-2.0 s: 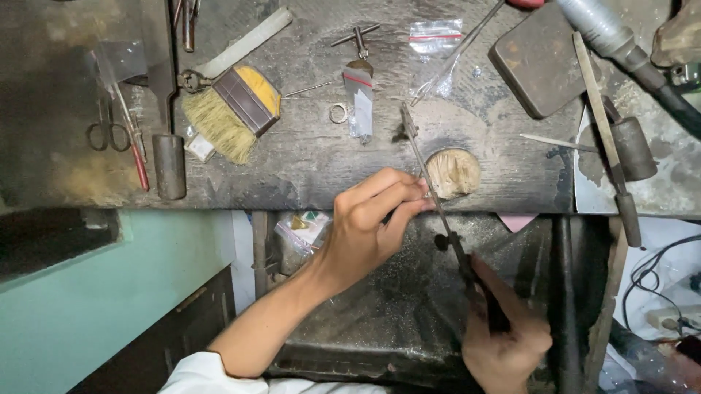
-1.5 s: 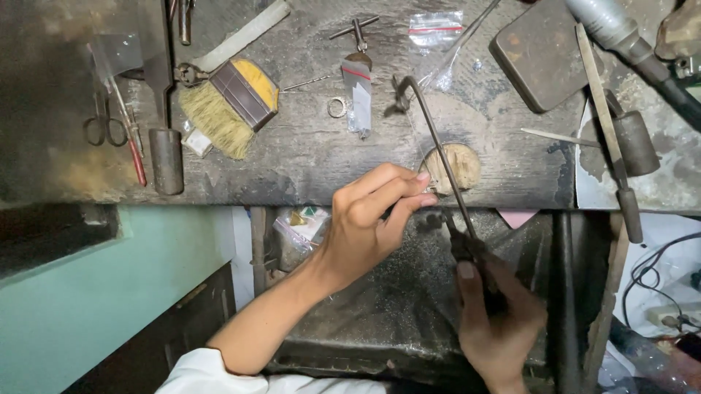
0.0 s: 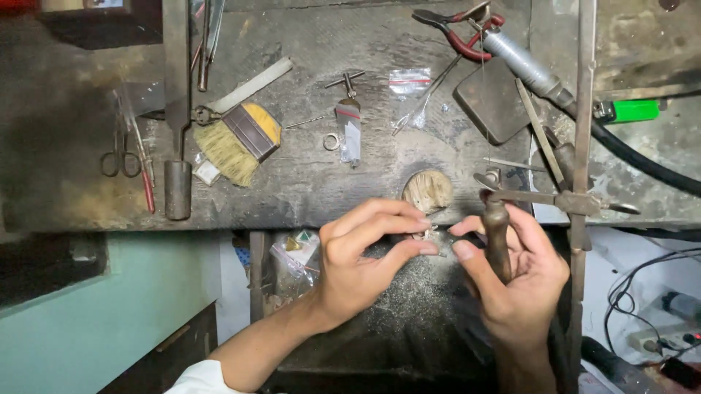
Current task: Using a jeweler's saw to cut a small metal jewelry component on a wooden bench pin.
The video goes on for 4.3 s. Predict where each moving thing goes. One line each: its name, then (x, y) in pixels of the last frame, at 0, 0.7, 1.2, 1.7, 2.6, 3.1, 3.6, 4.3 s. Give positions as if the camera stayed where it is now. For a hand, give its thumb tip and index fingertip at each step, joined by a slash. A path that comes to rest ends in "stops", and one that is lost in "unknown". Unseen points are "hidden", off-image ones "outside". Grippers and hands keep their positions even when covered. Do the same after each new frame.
jeweler's saw with wooden handle: (579, 175) (568, 185) (568, 184) (574, 190) (567, 194) (563, 194) (561, 195) (419, 226)
silver ring with prong setting: (428, 233) (435, 241) (436, 242) (436, 240) (438, 242) (437, 241) (436, 242) (405, 205)
left hand: (436, 245)/(425, 227) (428, 250)/(428, 244) (435, 250)/(429, 240) (433, 253)/(428, 233) (430, 245)/(440, 233) (435, 254)/(437, 232) (438, 249)/(437, 236) (410, 208)/(409, 200)
right hand: (459, 241)/(485, 213) (446, 249)/(474, 216) (448, 248)/(475, 214) (449, 244)/(482, 216) (445, 248)/(479, 218) (447, 244)/(474, 218) (445, 244)/(475, 215) (464, 290)/(470, 266)

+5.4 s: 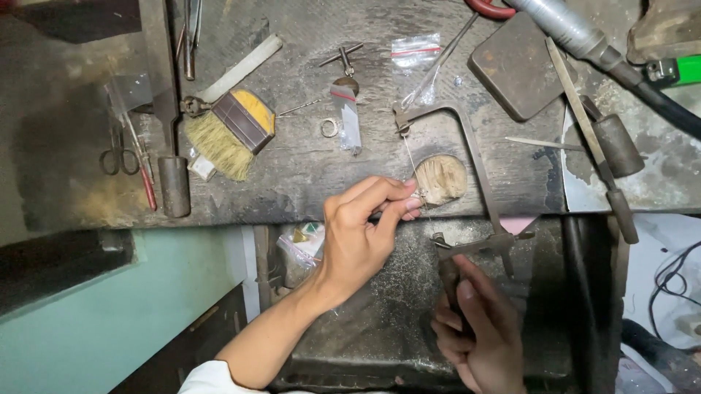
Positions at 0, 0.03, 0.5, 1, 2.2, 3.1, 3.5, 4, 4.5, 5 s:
jeweler's saw with wooden handle: (489, 199) (489, 199) (487, 195) (466, 222) (393, 240) (385, 233) (390, 247) (389, 232) (395, 243) (390, 232)
right hand: (464, 290)/(456, 257) (466, 292)/(457, 259) (461, 280)/(454, 249) (465, 303)/(462, 281) (458, 292)/(454, 268) (452, 276)/(451, 252) (452, 296)/(465, 301) (454, 278)/(450, 251) (460, 290)/(456, 264) (457, 282)/(451, 251)

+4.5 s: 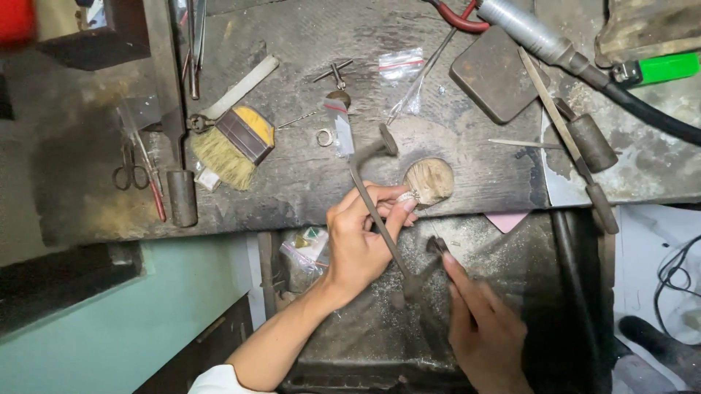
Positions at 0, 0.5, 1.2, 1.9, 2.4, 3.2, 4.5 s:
jeweler's saw with wooden handle: (390, 243) (384, 233) (380, 222) (379, 222) (390, 241) (415, 260) (507, 213)
right hand: (453, 285)/(448, 260) (449, 276)/(442, 248) (443, 260)/(437, 234) (442, 262)/(437, 237) (448, 281)/(444, 253) (461, 303)/(461, 280) (483, 285)/(474, 266)

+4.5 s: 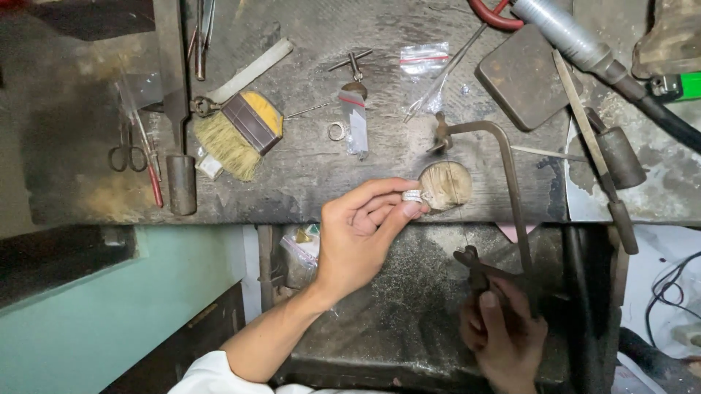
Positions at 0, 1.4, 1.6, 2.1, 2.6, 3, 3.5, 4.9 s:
jeweler's saw with wooden handle: (519, 224) (393, 234) (386, 232) (399, 239) (389, 225) (390, 235) (392, 243) (386, 227)
right hand: (488, 296)/(480, 276) (458, 289)/(458, 266) (454, 285)/(453, 259) (463, 291)/(466, 267) (458, 276)/(455, 253) (458, 286)/(456, 263) (457, 289)/(457, 265) (452, 279)/(451, 252)

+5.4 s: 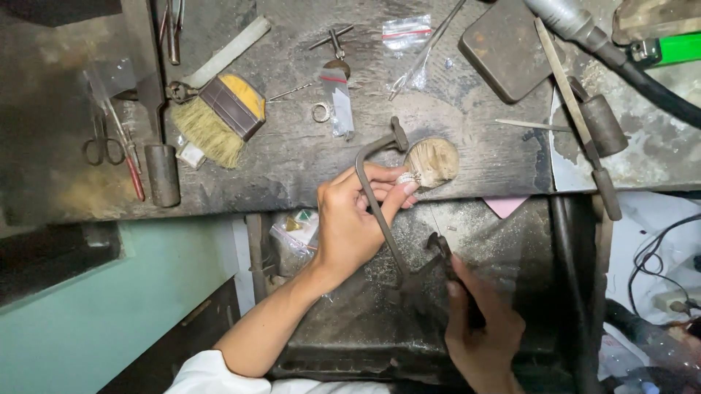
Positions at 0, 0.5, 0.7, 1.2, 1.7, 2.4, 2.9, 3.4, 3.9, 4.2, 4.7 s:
jeweler's saw with wooden handle: (388, 239) (378, 215) (383, 226) (387, 230) (388, 220) (473, 222) (486, 206) (487, 219) (461, 230) (486, 232) (545, 218)
left hand: (412, 189)/(402, 179) (413, 190)/(403, 178) (413, 190)/(403, 180) (412, 190)/(403, 177) (411, 190)/(404, 175) (411, 190)/(407, 179) (413, 189)/(407, 178) (410, 190)/(405, 182) (410, 188)/(406, 180) (406, 186)/(405, 178) (408, 186)/(408, 165)
right hand: (453, 287)/(455, 266) (445, 259)/(445, 236) (449, 271)/(451, 248) (455, 275)/(453, 253) (450, 266)/(452, 241) (469, 278)/(455, 254) (466, 270)/(456, 257) (474, 276)/(463, 267) (474, 287)/(469, 263) (483, 289)/(471, 274) (493, 297)/(496, 248)

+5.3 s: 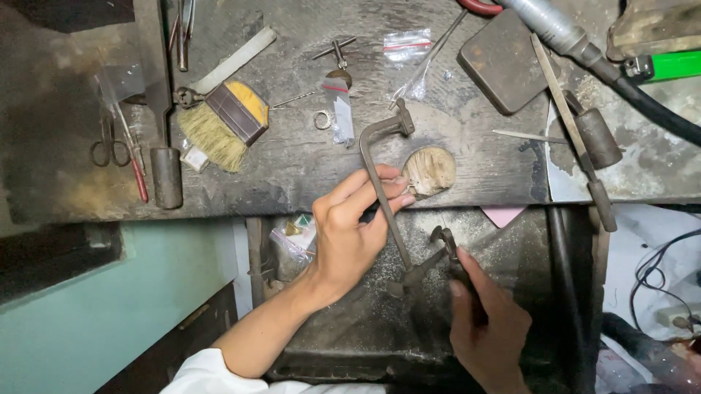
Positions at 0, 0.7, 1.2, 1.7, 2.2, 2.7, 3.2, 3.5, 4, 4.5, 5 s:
jeweler's saw with wooden handle: (394, 230) (477, 192) (467, 198) (478, 185) (481, 192) (479, 188) (456, 226) (444, 226) (400, 237) (396, 232) (393, 229)
right hand: (458, 285)/(462, 256) (460, 267)/(448, 246) (455, 275)/(443, 248) (465, 268)/(455, 239) (464, 276)/(455, 241) (457, 268)/(448, 242) (463, 284)/(457, 293) (464, 290)/(468, 260) (458, 283)/(454, 255) (459, 274)/(453, 249) (455, 267)/(449, 242)

